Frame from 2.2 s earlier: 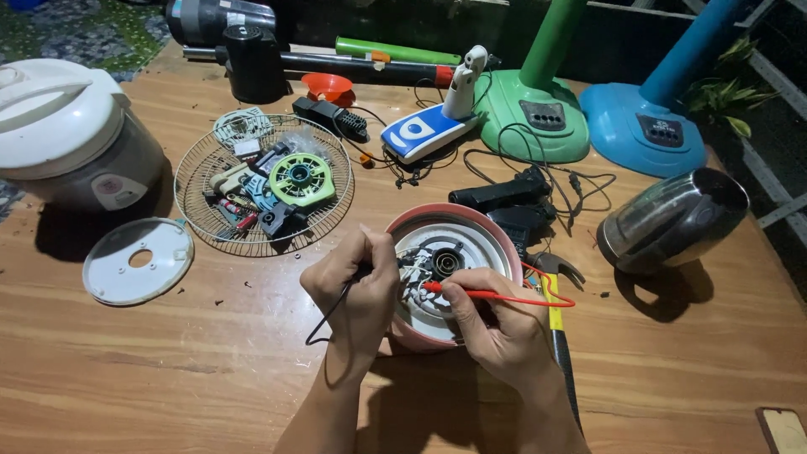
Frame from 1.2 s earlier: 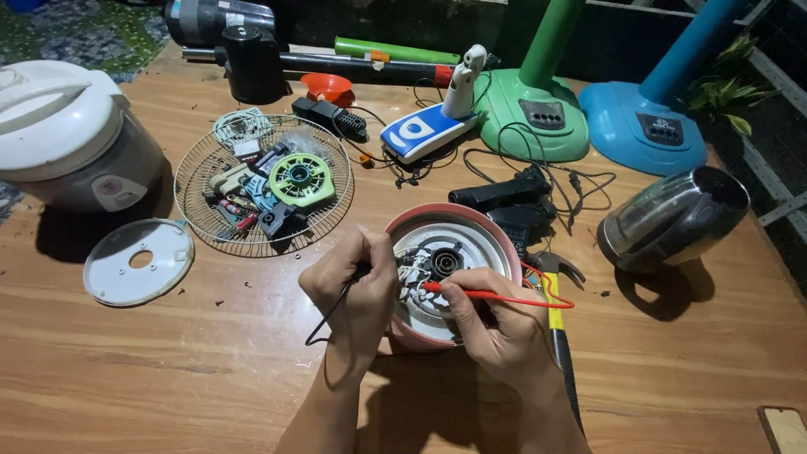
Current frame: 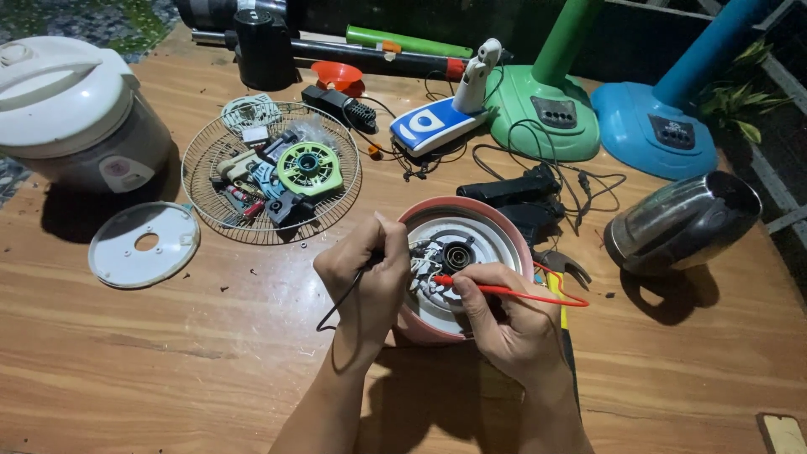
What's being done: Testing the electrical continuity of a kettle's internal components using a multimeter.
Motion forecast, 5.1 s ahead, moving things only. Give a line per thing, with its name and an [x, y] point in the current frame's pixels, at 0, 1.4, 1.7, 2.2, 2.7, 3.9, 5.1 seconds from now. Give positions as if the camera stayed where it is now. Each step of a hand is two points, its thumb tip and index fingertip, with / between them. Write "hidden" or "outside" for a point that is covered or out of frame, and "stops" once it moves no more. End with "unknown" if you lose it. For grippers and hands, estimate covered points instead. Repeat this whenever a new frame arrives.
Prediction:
black multimeter probe: [375, 259] [363, 261] [353, 258] [352, 246] stops
left hand: [378, 217]/[380, 264] [370, 228]/[370, 269] [364, 221]/[367, 261] [362, 215]/[356, 259] [374, 216]/[368, 261] [375, 214]/[366, 258] [364, 214]/[359, 256]
right hand: [461, 284]/[459, 279] [473, 284]/[471, 284] [475, 282]/[472, 283] [481, 283]/[476, 284] [479, 279]/[469, 289] [464, 284]/[456, 287] [467, 288]/[465, 291]

